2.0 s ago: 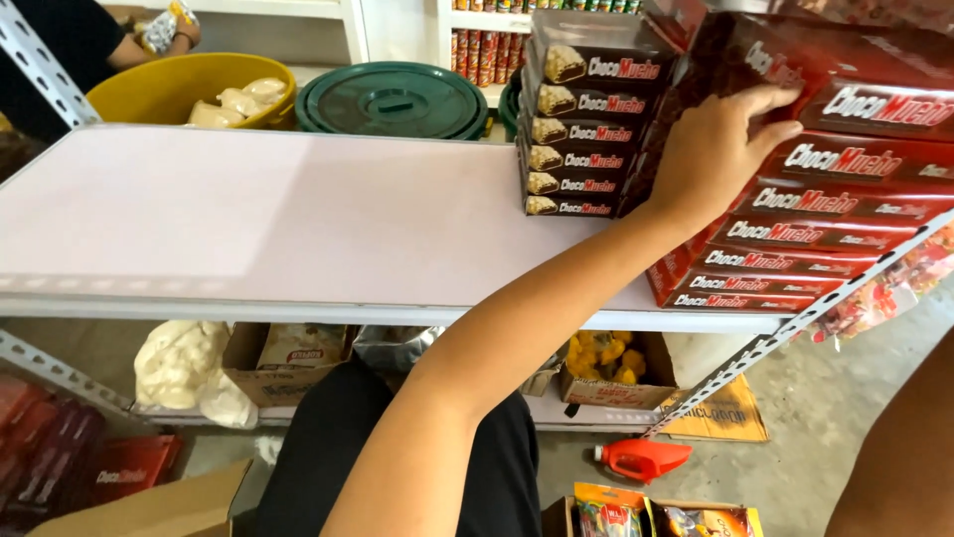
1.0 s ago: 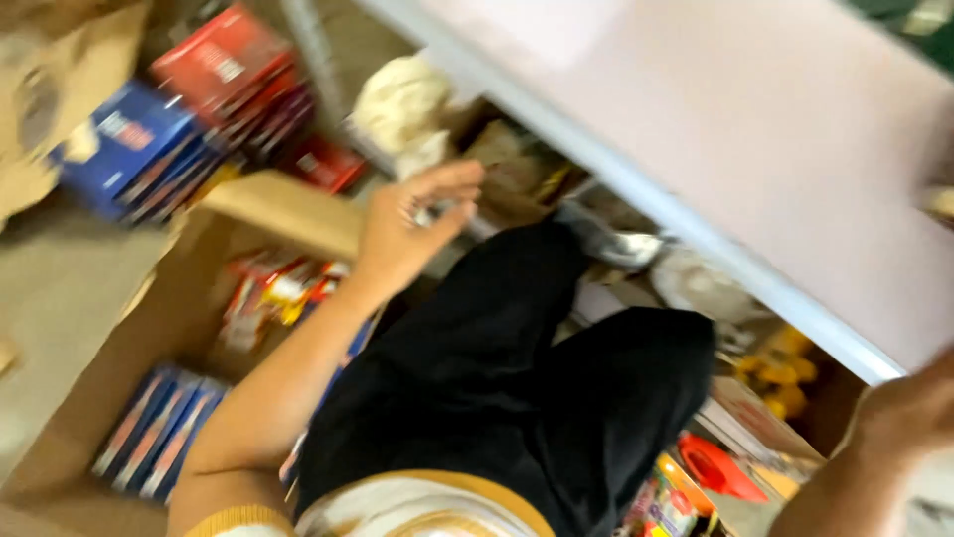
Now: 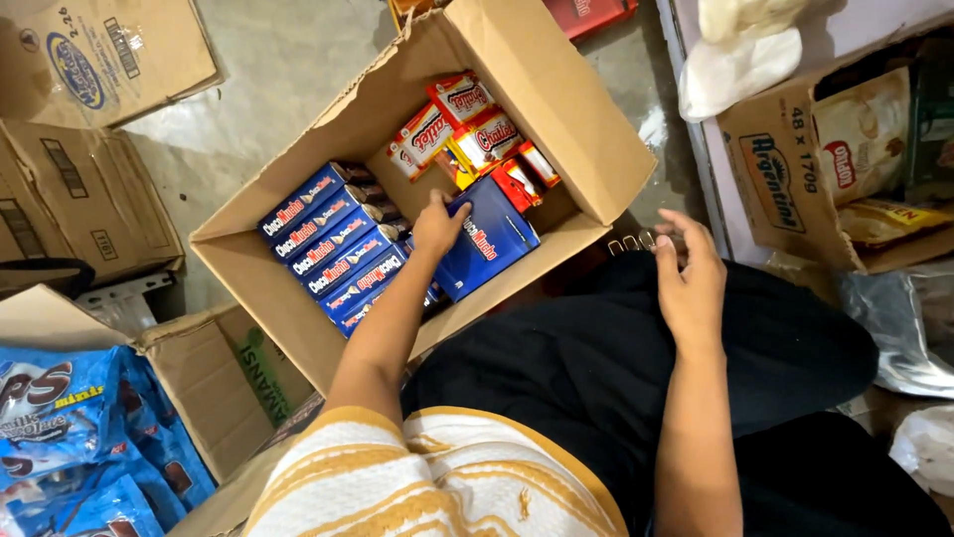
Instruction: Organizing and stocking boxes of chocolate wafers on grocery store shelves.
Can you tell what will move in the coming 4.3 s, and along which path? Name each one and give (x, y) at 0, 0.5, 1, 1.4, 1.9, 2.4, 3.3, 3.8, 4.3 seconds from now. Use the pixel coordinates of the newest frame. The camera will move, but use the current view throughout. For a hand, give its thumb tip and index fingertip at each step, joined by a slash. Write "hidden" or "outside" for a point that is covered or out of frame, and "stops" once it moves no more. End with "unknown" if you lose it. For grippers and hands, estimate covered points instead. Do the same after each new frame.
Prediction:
blue ChocoMucho wafer box: (481, 239) (497, 250) (748, 296) outside outside outside outside outside hidden
left hand: (468, 205)/(447, 200) (489, 256)/(467, 223) (638, 223)/(636, 169) outside outside outside outside outside (529, 225)/(530, 211)
right hand: (664, 240)/(665, 211) (658, 246)/(659, 219) (731, 397)/(805, 343) outside outside outside outside outside unknown

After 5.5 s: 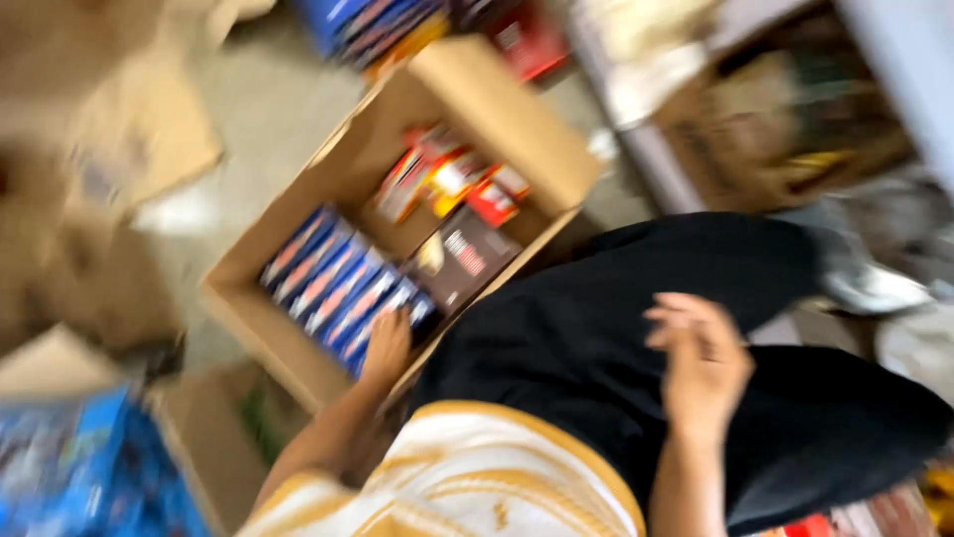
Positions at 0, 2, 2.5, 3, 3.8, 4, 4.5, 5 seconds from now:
blue ChocoMucho wafer box: (410, 318) (585, 279) (594, 278) (939, 345) outside outside outside outside
blue ChocoMucho wafer box: (376, 324) hidden hidden hidden (818, 344) (780, 328) (745, 318) (739, 316)
right hand: (677, 310)/(669, 297) (580, 332)/(590, 275) (588, 350)/(619, 277) (892, 463)/(891, 366) outside outside outside outside

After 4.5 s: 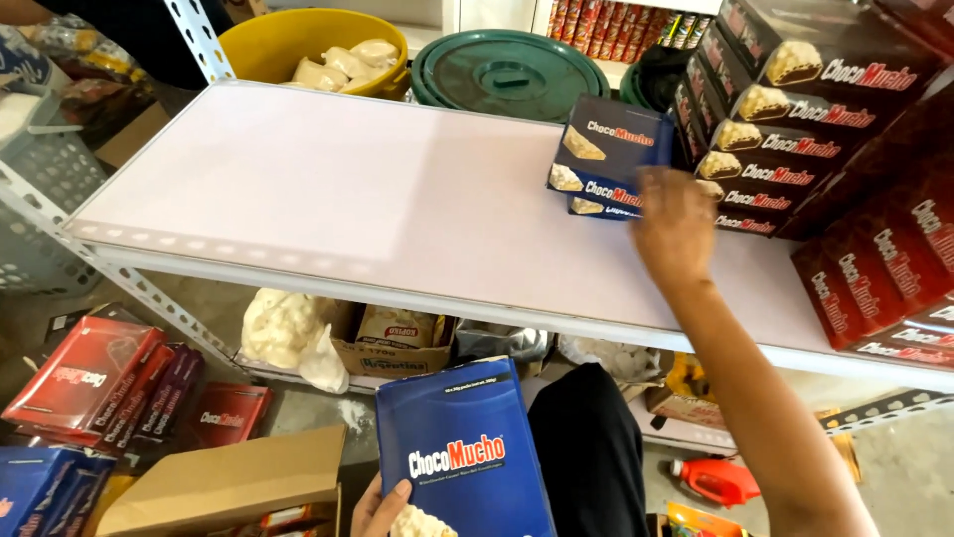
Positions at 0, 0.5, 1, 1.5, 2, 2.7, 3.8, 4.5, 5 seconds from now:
blue ChocoMucho wafer box: (611, 152) (621, 144) (617, 144) (639, 153) (666, 184) stops
blue ChocoMucho wafer box: (462, 455) (461, 458) (460, 463) (498, 408) (516, 345) (637, 238) (662, 158) (648, 165) (667, 148)
left hand: (404, 483)/(409, 457) (404, 490)/(406, 462) (405, 488)/(405, 463) (438, 412)/(446, 398) (461, 341)/(463, 327) (610, 290)/(564, 233) (615, 159)/(604, 138) (594, 166)/(585, 146) (612, 172)/(595, 144)
right hand: (639, 217)/(650, 170) (638, 190)/(618, 160) (630, 206)/(627, 164) (639, 209)/(639, 172) (657, 247)/(680, 212) (717, 297)/(725, 247) (714, 188)/(715, 180) (699, 181)/(704, 177) (715, 173)/(717, 171)

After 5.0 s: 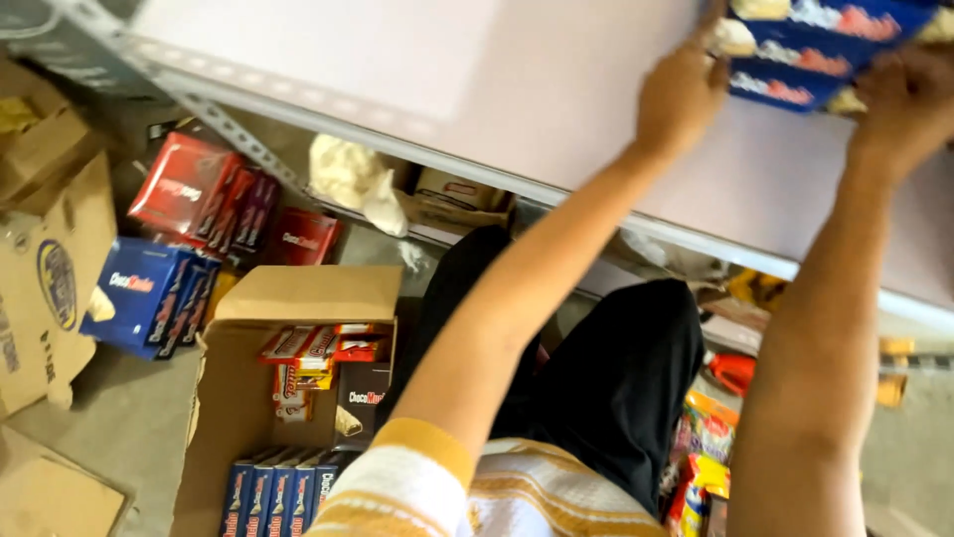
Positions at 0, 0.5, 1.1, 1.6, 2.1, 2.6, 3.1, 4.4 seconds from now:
blue ChocoMucho wafer box: (827, 18) hidden hidden hidden hidden hidden hidden outside
blue ChocoMucho wafer box: (328, 486) (328, 486) (328, 486) outside outside (338, 388) (373, 371) (754, 274)
blue ChocoMucho wafer box: (304, 501) (304, 501) (304, 501) (304, 501) (313, 522) (319, 535) (316, 516) (600, 298)
left hand: (728, 53)/(716, 5) (578, 244)/(578, 215) (291, 512)/(285, 497) (373, 532)/(343, 529) (307, 503)/(290, 495) (345, 531)/(309, 532) (320, 525)/(300, 525) (560, 327)/(562, 279)
right hand: (887, 64)/(892, 61) (696, 149)/(684, 134) (394, 333)/(387, 327) (389, 345)/(378, 340) (398, 391)/(384, 370) (405, 363)/(397, 355) (438, 363)/(427, 339) (817, 353)/(772, 327)

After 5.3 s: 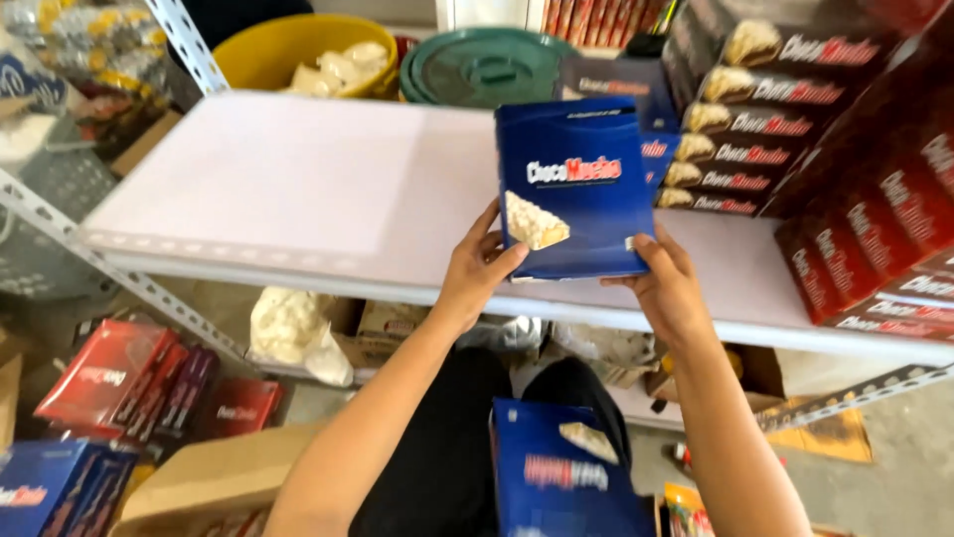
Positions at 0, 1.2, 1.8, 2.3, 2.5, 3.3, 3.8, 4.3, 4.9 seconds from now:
blue ChocoMucho wafer box: (575, 188) (629, 77) (624, 102) stops
blue ChocoMucho wafer box: (566, 471) (566, 471) (566, 471) (566, 496) (562, 496) (599, 401) (587, 294) (611, 97) (632, 56)
left hand: (523, 248)/(498, 201) (572, 85)/(567, 95) (550, 262)/(556, 233) (517, 436)/(512, 430) (507, 431)/(511, 432) (496, 409)/(509, 379) (520, 370)/(489, 291) (567, 165)/(507, 92) (599, 85)/(562, 37)
right hand: (642, 235)/(621, 217) (681, 123)/(698, 109) (665, 300)/(660, 292) (633, 509)/(616, 507) (609, 534)/(604, 496) (772, 447)/(730, 358) (609, 420)/(668, 352) (664, 168)/(688, 112) (694, 90)/(706, 50)

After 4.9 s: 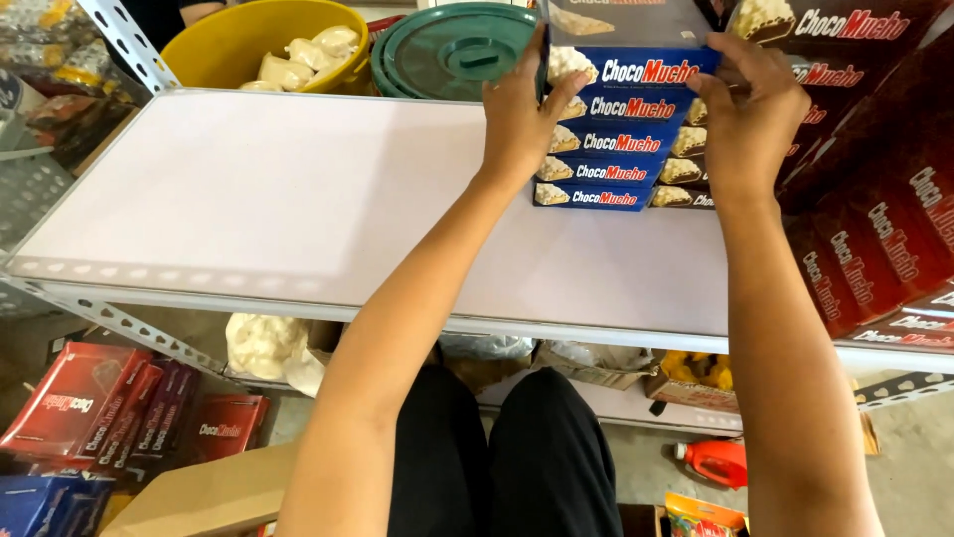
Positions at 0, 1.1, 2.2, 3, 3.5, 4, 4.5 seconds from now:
left hand: (589, 78)/(546, 22) (536, 188)/(530, 165) (336, 466)/(336, 441) outside outside outside outside
right hand: (698, 81)/(713, 35) (643, 193)/(649, 190) (375, 355)/(376, 357) (316, 518)/(314, 513) (320, 514)/(318, 506) (328, 484)/(325, 485) (308, 520)/(299, 516)

